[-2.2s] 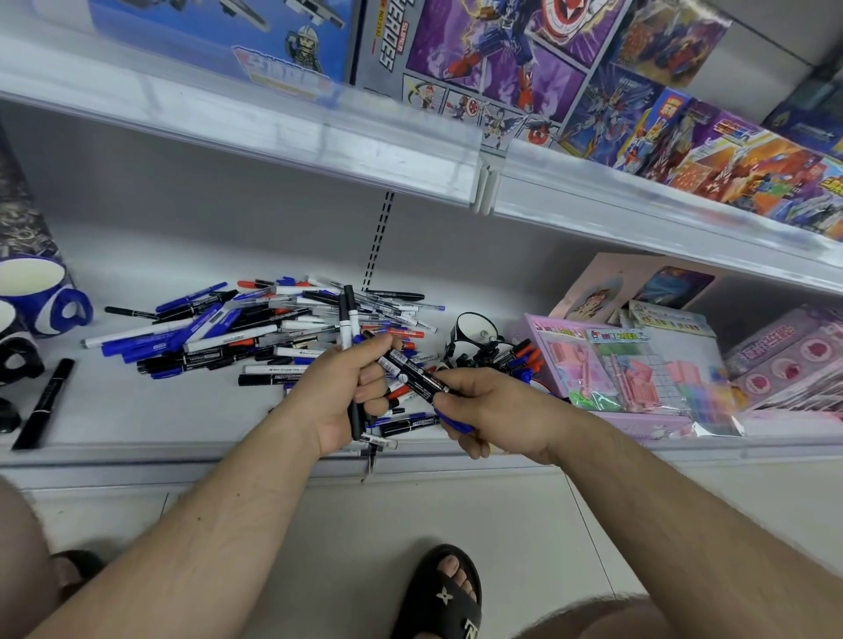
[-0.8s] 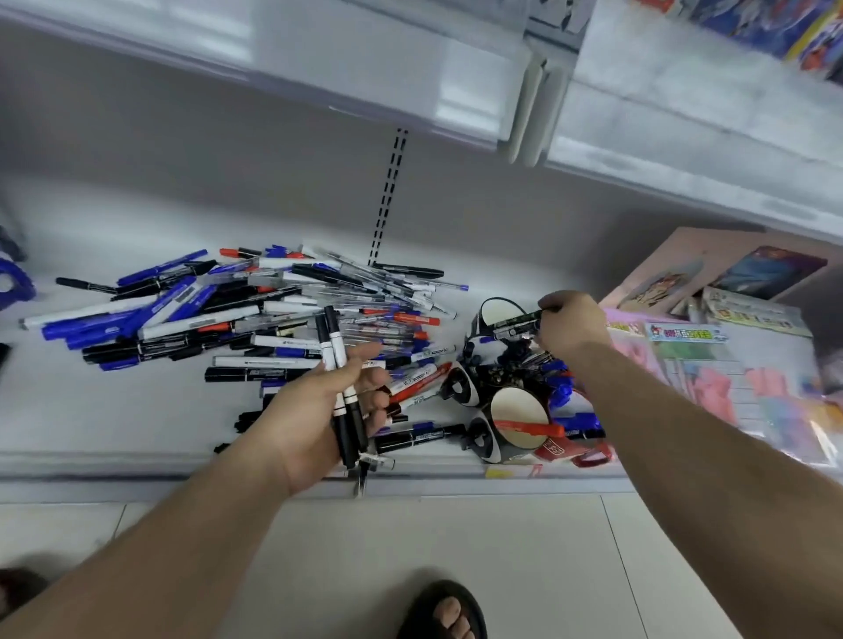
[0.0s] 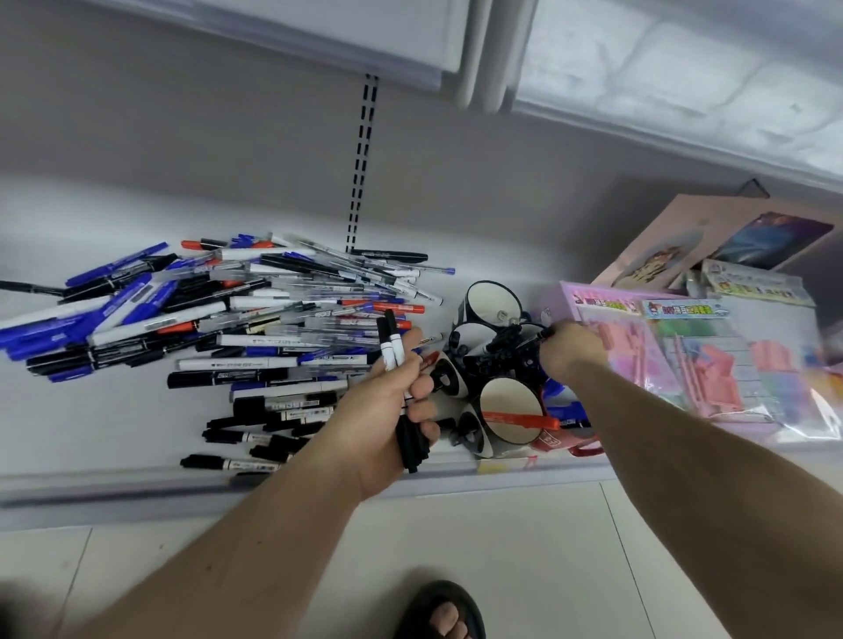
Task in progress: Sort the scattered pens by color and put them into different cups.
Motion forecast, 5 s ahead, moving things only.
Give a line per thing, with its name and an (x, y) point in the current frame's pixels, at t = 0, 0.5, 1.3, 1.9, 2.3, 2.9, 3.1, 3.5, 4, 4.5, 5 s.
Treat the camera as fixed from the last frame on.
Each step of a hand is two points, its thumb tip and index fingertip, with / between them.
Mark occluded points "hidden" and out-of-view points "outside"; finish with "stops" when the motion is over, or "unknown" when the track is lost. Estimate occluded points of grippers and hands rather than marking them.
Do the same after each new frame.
pair of white markers with black caps: (399, 389) (386, 396) (528, 320) hidden hidden hidden hidden hidden hidden hidden hidden
bunch of black-and-white markers: (253, 444) (253, 444) (253, 444) (253, 444) (253, 444) (253, 444) (222, 459) (218, 443) (182, 444) (171, 442) (173, 412)
left hand: (420, 354)/(433, 329) (391, 353)/(407, 358) (401, 367)/(381, 348) (345, 352)/(333, 337) (271, 401)/(270, 377) (242, 445)/(217, 440) (253, 454)/(229, 441) (241, 435)/(227, 421) (175, 419)/(157, 422) (218, 447)/(191, 436) (234, 427)/(220, 414)
right hand: (554, 345)/(558, 345) (516, 319)/(508, 335) (583, 318)/(570, 303) (499, 347)/(463, 341) (441, 342)/(437, 344) (339, 449)/(361, 444) (307, 458)/(333, 444) (311, 435)/(315, 446) (278, 437)/(318, 415) (254, 465)/(302, 435) (256, 461)/(294, 396)

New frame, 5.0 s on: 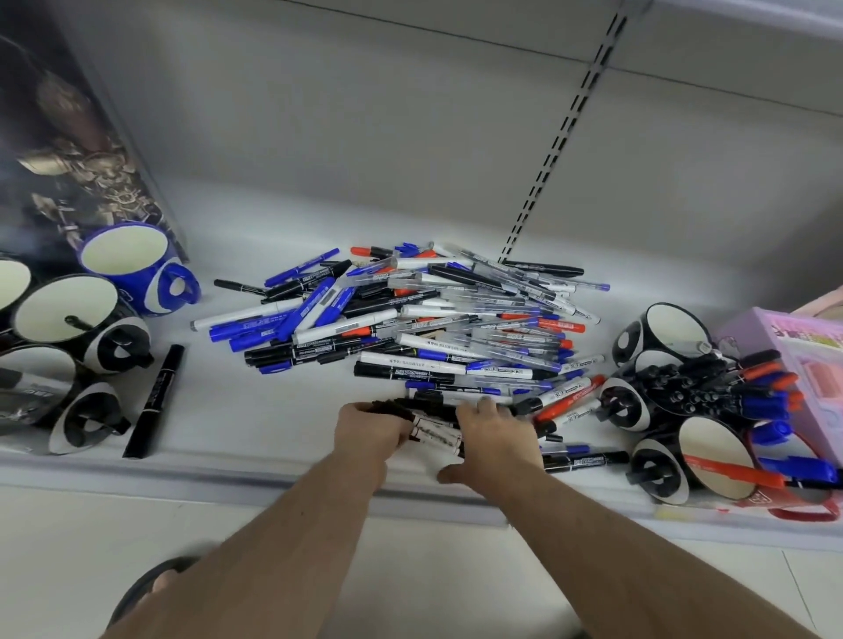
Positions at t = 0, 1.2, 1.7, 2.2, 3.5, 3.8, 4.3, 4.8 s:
bunch of black-and-white markers: (424, 428) (464, 382) (641, 601) hidden hidden hidden hidden (800, 478)
white pen: hidden hidden hidden hidden hidden hidden (745, 382) (827, 299)
left hand: (416, 434)/(399, 419) (390, 406)/(375, 412) (534, 370)/(577, 398) (513, 387)/(531, 372) outside outside (662, 537)/(665, 540) (627, 352)/(620, 347)
right hand: (435, 472)/(465, 409) (459, 411)/(472, 395) (536, 468)/(519, 429) (520, 481)/(575, 386) (624, 432)/(615, 450) (615, 434)/(614, 448) outside outside

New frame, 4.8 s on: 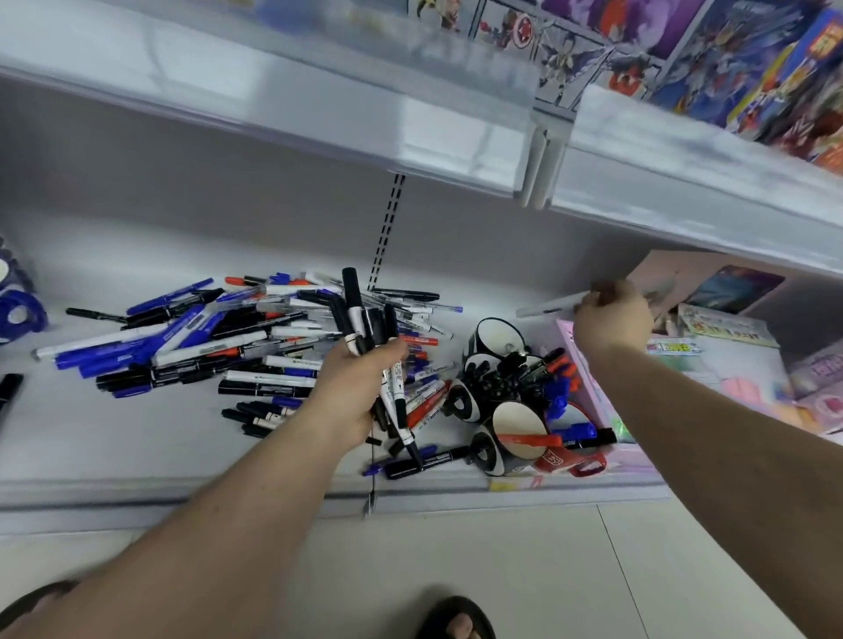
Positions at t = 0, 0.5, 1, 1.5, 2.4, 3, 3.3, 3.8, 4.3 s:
bunch of black-and-white markers: (378, 366) (362, 373) (365, 389) (395, 437) (349, 431) (432, 418) (431, 438) (296, 436) outside
white pen: (560, 304) (502, 344) hidden hidden hidden hidden hidden hidden hidden
silver marker with black cap: hidden hidden hidden hidden (473, 379) (538, 389) (532, 412) (384, 401) (81, 325)
left hand: (410, 341)/(407, 338) (390, 354)/(393, 352) (396, 380)/(402, 376) (449, 451)/(444, 429) (393, 390)/(402, 404) (484, 404)/(473, 392) (477, 428)/(466, 419) (342, 413)/(334, 407) (2, 327)/outside
right hand: (600, 297)/(594, 284) (511, 342)/(507, 337) (426, 323)/(421, 323) (419, 377)/(431, 379) (544, 396)/(543, 374) (648, 403)/(626, 354) (639, 403)/(615, 396) (422, 375)/(418, 361) (146, 291)/(143, 272)

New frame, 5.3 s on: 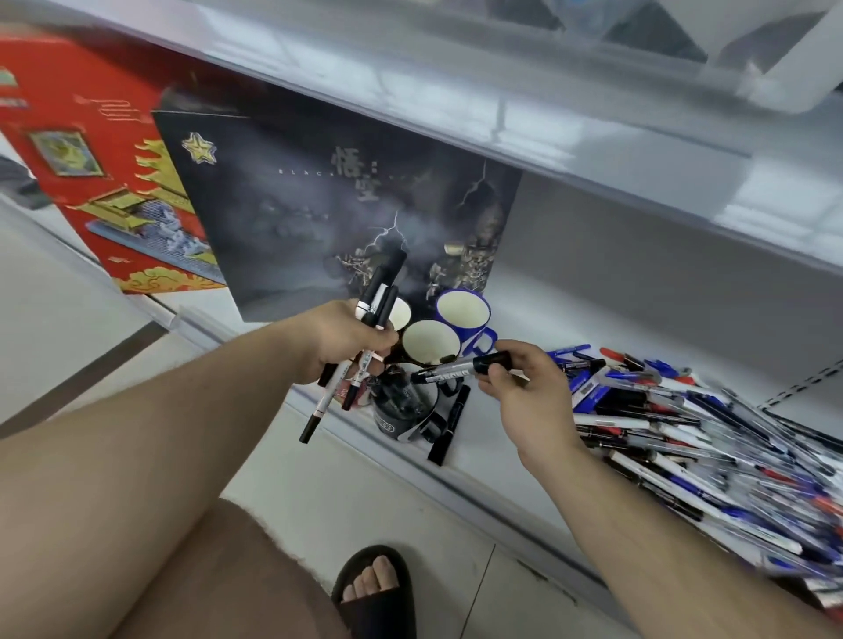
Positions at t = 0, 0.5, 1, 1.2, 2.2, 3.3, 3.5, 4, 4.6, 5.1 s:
bunch of black-and-white markers: (357, 343) (349, 354) (347, 356) (347, 356) (507, 386) outside outside outside outside outside
silver marker with black cap: (461, 368) (471, 357) (470, 365) (430, 383) hidden hidden hidden hidden hidden hidden
left hand: (396, 339)/(391, 335) (387, 355)/(385, 352) (385, 356)/(384, 351) (382, 356)/(381, 348) (550, 392)/(559, 397) outside outside outside outside outside
right hand: (493, 370)/(492, 344) (518, 365)/(513, 349) (505, 355)/(503, 341) (443, 372)/(440, 350) (581, 358)/(600, 318) outside outside outside outside outside

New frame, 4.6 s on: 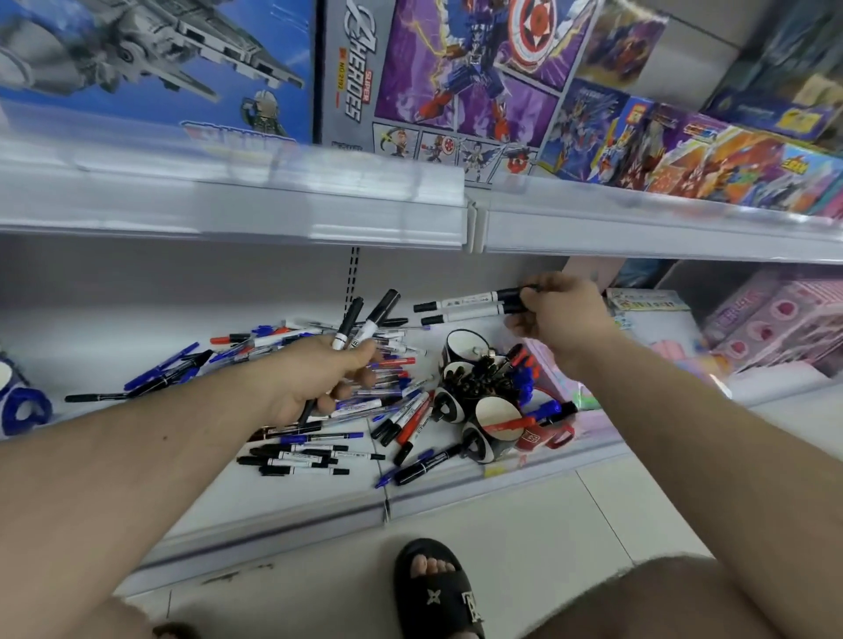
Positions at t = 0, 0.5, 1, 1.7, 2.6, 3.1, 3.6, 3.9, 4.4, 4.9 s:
bunch of black-and-white markers: (345, 349) (372, 355) (408, 357) (393, 361) (417, 364) (424, 376) (433, 377) (446, 382) (486, 346) hidden
pair of white markers with black caps: (472, 306) (501, 332) (513, 343) (475, 367) hidden hidden hidden hidden hidden hidden
white marker with black cap: hidden hidden hidden hidden (478, 333) (513, 408) (511, 425) (503, 423) stops
left hand: (378, 346)/(375, 358) (392, 339)/(398, 363) (426, 346)/(434, 362) (413, 356)/(422, 362) (444, 352)/(451, 367) (431, 380)/(442, 380) (436, 387)/(448, 386) (442, 396)/(456, 390) (424, 385)/(410, 366) (391, 397)/(384, 380)
right hand: (528, 296)/(520, 289) (536, 309)/(523, 306) (545, 324)/(534, 319) (480, 371)/(468, 371) (518, 300)/(509, 305) (552, 393)/(538, 390) (532, 415)/(516, 414) (483, 341)/(470, 355) (515, 326)/(511, 325) (467, 365)/(469, 369)

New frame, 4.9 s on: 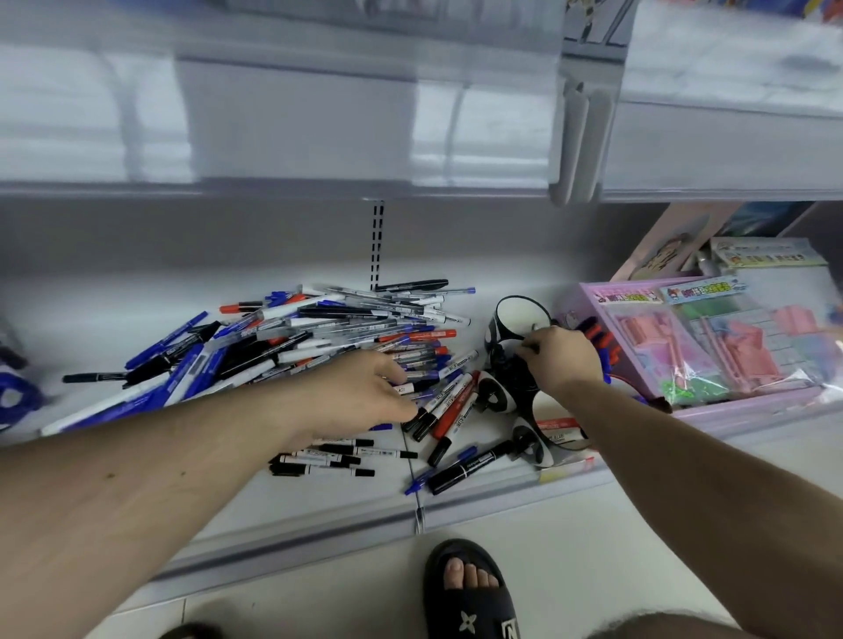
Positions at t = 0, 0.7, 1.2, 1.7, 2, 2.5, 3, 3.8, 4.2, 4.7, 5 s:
bunch of thick white and black markers: (436, 407) (436, 407) (425, 399) (415, 392) (413, 422) (339, 354) (372, 363) (303, 342) (334, 382) (21, 410) outside
blue ballpoint pen: (441, 470) (441, 470) (426, 465) (411, 459) (416, 470) (401, 458) (442, 456) (490, 376) (480, 400) (246, 334) (77, 378)
red marker: (453, 407) (453, 407) (453, 407) (435, 399) (425, 395) (398, 437) (407, 428) (426, 416) stops
left hand: (420, 408)/(412, 378) (366, 414)/(371, 380) (345, 416)/(350, 391) (335, 416)/(340, 406) (331, 421)/(337, 409) (383, 307)/(376, 347) (403, 310)/(417, 335) (349, 302)/(340, 308) (409, 349)/(399, 366) (104, 364)/(90, 351) outside
right hand: (524, 347)/(526, 351) (430, 449)/(447, 443) unknown

